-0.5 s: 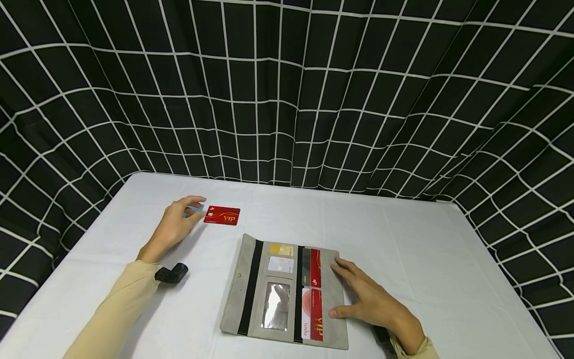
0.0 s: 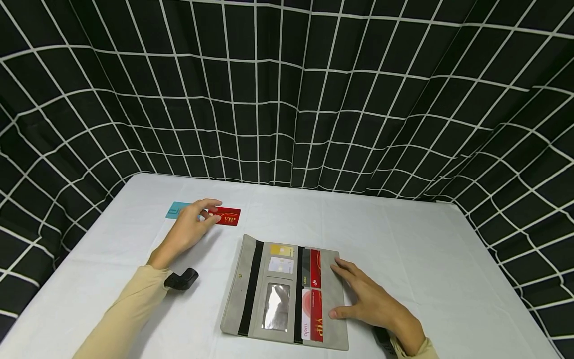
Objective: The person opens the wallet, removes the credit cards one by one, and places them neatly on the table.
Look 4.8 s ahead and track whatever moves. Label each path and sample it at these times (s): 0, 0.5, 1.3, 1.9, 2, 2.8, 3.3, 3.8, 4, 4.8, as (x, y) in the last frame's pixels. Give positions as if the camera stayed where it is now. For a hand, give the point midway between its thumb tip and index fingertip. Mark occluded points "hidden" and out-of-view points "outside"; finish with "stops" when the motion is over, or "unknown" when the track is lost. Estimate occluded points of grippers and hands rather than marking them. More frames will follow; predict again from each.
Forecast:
left hand: (225, 210) (244, 218) (265, 231) (274, 238) (275, 241) (284, 267) stops

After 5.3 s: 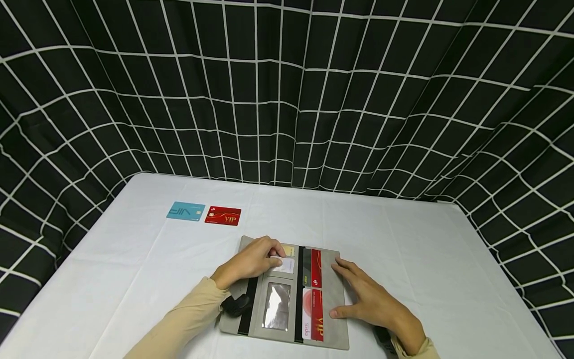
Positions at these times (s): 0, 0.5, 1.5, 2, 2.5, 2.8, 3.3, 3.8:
white VIP card with diamond picture: (283, 265) (282, 265) (282, 261) (281, 259) (281, 256) (280, 253) stops
left hand: (287, 261) (288, 264) (288, 253) (288, 250) (287, 245) (287, 239) (286, 236) (284, 235)

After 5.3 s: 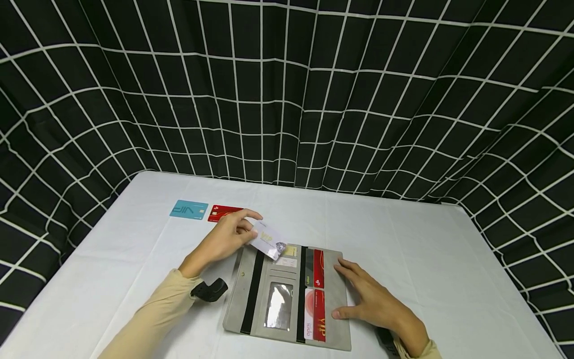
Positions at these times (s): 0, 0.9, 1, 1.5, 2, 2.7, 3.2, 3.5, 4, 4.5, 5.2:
white VIP card with diamond picture: (266, 241) (247, 226) (243, 226) (229, 224) (209, 217) (187, 209) (170, 206) (162, 204) (151, 200) stops
left hand: (265, 227) (242, 216) (240, 217) (223, 215) (204, 208) (181, 200) (164, 197) (157, 196) (145, 193) (141, 196) (144, 200)

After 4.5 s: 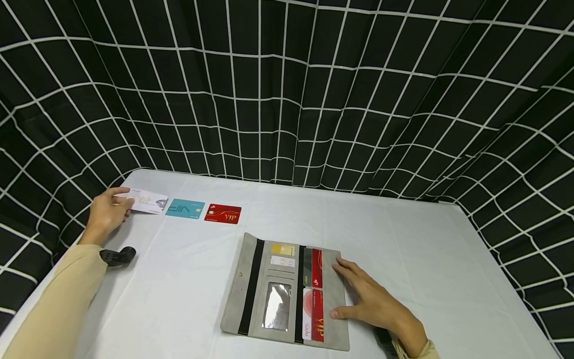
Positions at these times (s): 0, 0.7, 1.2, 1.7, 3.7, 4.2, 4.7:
left hand: (135, 195) (139, 199) (139, 199) (151, 196) (211, 203) (229, 212) (244, 217)

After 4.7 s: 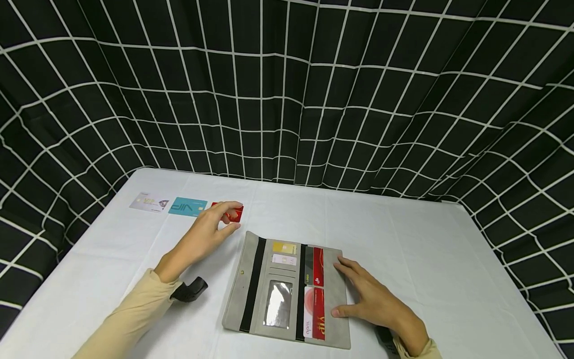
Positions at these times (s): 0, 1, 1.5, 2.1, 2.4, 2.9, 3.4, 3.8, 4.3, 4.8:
left hand: (246, 215) (278, 233) (285, 245) (285, 257) (286, 260) (288, 259) (291, 260) (289, 259) stops

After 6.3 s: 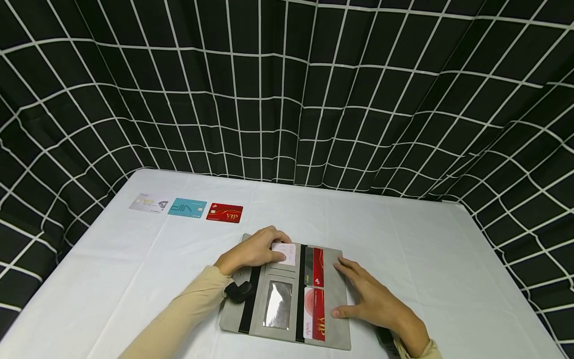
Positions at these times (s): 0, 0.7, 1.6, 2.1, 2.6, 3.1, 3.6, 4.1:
pink floral card: (284, 254) (285, 250) (286, 243) (283, 243) (281, 241) (278, 240) (271, 240) (264, 233)
left hand: (293, 252) (295, 243) (296, 229) (292, 228) (284, 228) (277, 229) (271, 230) (262, 225)

